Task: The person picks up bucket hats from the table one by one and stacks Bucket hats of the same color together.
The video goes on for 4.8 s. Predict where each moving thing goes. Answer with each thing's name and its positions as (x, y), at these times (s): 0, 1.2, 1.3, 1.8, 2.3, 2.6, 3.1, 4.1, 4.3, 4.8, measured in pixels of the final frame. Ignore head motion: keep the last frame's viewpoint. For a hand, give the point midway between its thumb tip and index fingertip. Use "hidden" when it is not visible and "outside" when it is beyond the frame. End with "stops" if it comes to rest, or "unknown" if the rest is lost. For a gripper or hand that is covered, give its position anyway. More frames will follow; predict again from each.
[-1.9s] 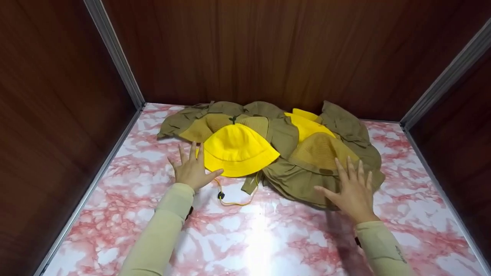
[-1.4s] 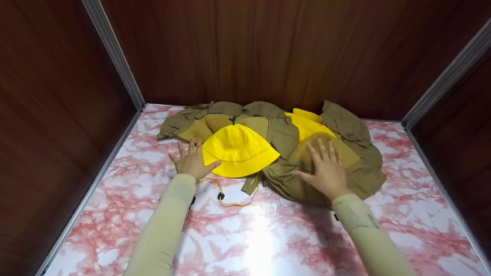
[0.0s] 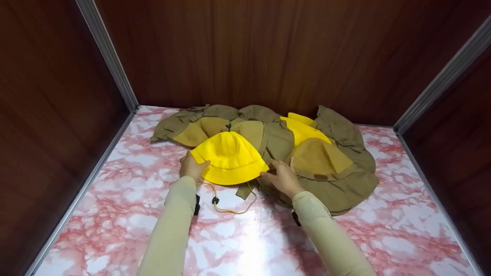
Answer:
yellow bucket hat with sprout: (229, 159) (224, 155) (225, 153) (240, 149) (232, 179) (222, 195) (216, 208) (208, 213) (205, 211) (204, 210)
left hand: (203, 154) (197, 138) (195, 135) (196, 134) (199, 166) (192, 181) (186, 194) (178, 201) (173, 200) (175, 188)
right hand: (268, 165) (267, 160) (272, 159) (291, 148) (275, 170) (266, 185) (258, 197) (253, 208) (254, 209) (266, 201)

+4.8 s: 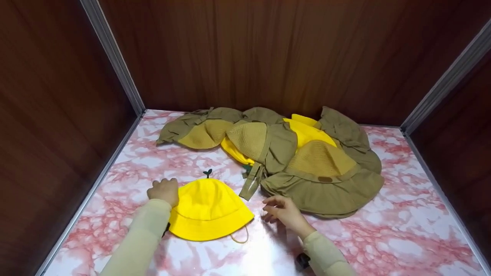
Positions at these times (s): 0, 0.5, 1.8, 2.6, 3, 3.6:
left hand: (179, 189) (226, 177) (274, 183) (282, 184) stops
right hand: (268, 202) (299, 183) (329, 187) (329, 189) (327, 189) (348, 190)

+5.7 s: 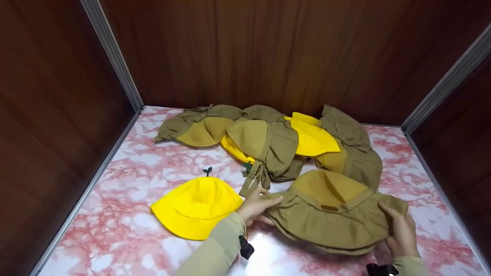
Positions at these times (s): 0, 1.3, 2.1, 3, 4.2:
olive bucket hat with knit crown: (331, 210) (329, 225) (325, 222) (303, 235) (303, 235)
right hand: (387, 195) (385, 222) (371, 216) (338, 216) (301, 157)

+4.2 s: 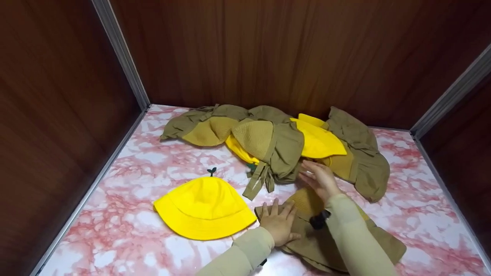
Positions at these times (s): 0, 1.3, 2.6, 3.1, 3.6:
olive bucket hat with knit crown: (272, 140) (273, 147) (286, 166) (297, 182) (311, 173)
left hand: (302, 219) (285, 179) (278, 171) (283, 184) (259, 168)
right hand: (307, 159) (295, 165) (326, 156) unknown

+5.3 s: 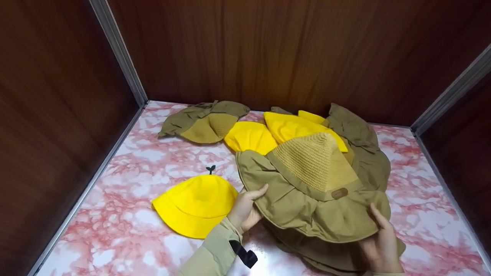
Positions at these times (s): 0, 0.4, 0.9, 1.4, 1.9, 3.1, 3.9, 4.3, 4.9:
olive bucket hat with knit crown: (316, 188) (325, 200) (338, 220) (335, 225) (331, 225) (324, 224) stops
left hand: (271, 180) (271, 172) (279, 187) (275, 190) (274, 191) (306, 210) stops

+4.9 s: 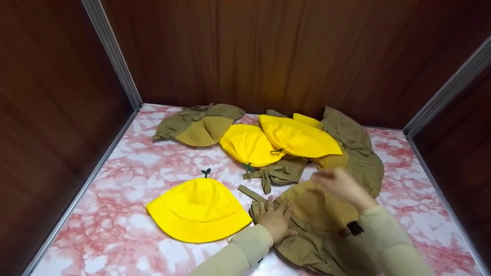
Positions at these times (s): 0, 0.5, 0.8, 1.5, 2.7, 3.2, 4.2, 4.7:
yellow bucket hat with sprout: (298, 137) (298, 137) (298, 137) (299, 139) (302, 153) (298, 165) (285, 174) (281, 177)
left hand: (299, 216) (299, 216) (299, 216) (299, 216) (299, 216) (291, 206) (275, 174) (268, 173)
right hand: (315, 173) (316, 147) (316, 152) (315, 153) (309, 166) (304, 185) (286, 199) (300, 187)

